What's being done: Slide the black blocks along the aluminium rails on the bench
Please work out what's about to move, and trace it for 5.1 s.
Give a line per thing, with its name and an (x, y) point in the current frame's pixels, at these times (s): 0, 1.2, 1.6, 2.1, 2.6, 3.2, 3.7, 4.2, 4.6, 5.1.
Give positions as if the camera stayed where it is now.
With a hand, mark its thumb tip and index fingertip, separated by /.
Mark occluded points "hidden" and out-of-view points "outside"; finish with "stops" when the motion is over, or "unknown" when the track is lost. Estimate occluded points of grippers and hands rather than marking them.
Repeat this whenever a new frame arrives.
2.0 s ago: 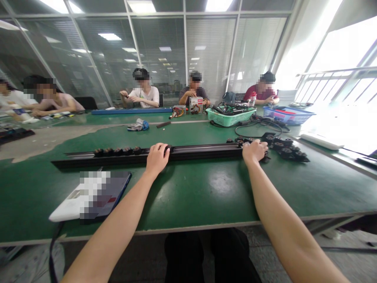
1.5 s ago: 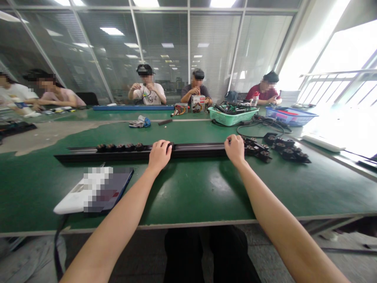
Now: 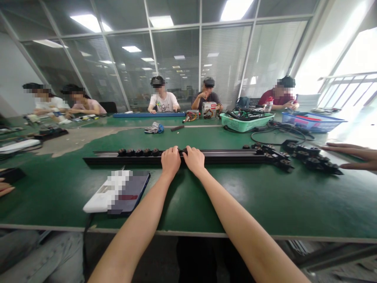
black roller block: (187, 152) (189, 152) (190, 152) (190, 152) (190, 152) (192, 152) (193, 151) (195, 151) stops
right hand: (184, 153)/(186, 151) (186, 152)/(189, 153) (188, 152)/(190, 152) (189, 151)/(191, 152) (190, 152)/(191, 152) (190, 152)/(192, 152) (190, 152)/(192, 152) (192, 152)/(194, 152) stops

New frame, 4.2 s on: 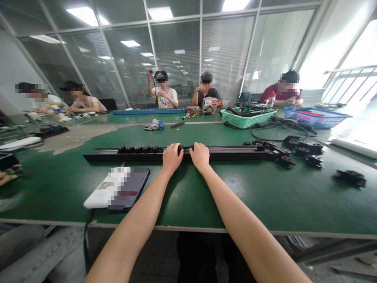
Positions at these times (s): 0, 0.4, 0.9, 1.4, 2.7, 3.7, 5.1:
black roller block: (194, 148) (195, 147) (196, 148) (198, 148) (199, 148) (202, 147) (204, 148)
right hand: (191, 148)/(193, 148) (192, 149)/(193, 149) (193, 148)/(195, 148) (196, 148)/(197, 149) (198, 148)/(200, 148) (199, 149)/(202, 146) (200, 148)/(204, 148)

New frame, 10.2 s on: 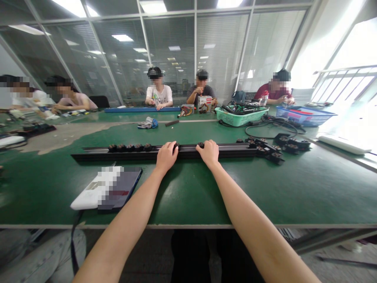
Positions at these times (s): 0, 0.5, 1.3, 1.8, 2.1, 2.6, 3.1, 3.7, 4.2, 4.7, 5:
right hand: (199, 145)/(202, 147) (200, 145)/(204, 146) (200, 145)/(205, 146) (201, 144)/(204, 145) (201, 144)/(204, 145) (201, 144)/(204, 145) (203, 144)/(206, 145) (205, 144)/(208, 145) stops

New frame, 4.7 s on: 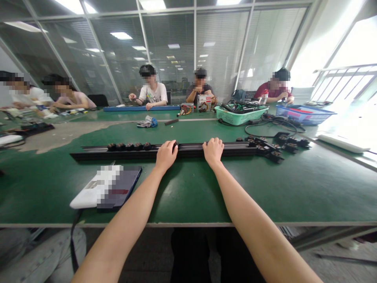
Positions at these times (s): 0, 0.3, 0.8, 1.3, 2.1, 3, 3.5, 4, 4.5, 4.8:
right hand: (207, 143)/(209, 144) (207, 143)/(209, 143) (208, 143)/(210, 143) (210, 143)/(211, 143) (211, 143)/(212, 143) (212, 143)/(215, 143) (214, 143)/(215, 143) (214, 144)/(216, 142) stops

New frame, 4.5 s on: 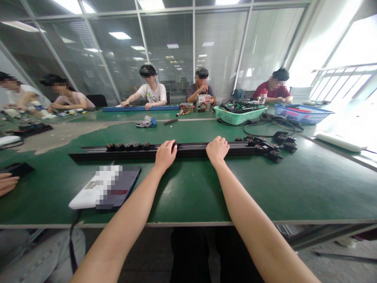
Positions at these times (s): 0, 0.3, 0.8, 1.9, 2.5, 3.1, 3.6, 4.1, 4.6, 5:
black roller block: (213, 143) (215, 143) (217, 143) (219, 144) (219, 144) (219, 143) (220, 143) (221, 143) stops
right hand: (214, 143)/(216, 141) (214, 143)/(217, 140) (211, 144)/(216, 141) (212, 143)/(220, 143) (214, 142)/(219, 143) (214, 141)/(219, 142) (216, 141)/(221, 142) stops

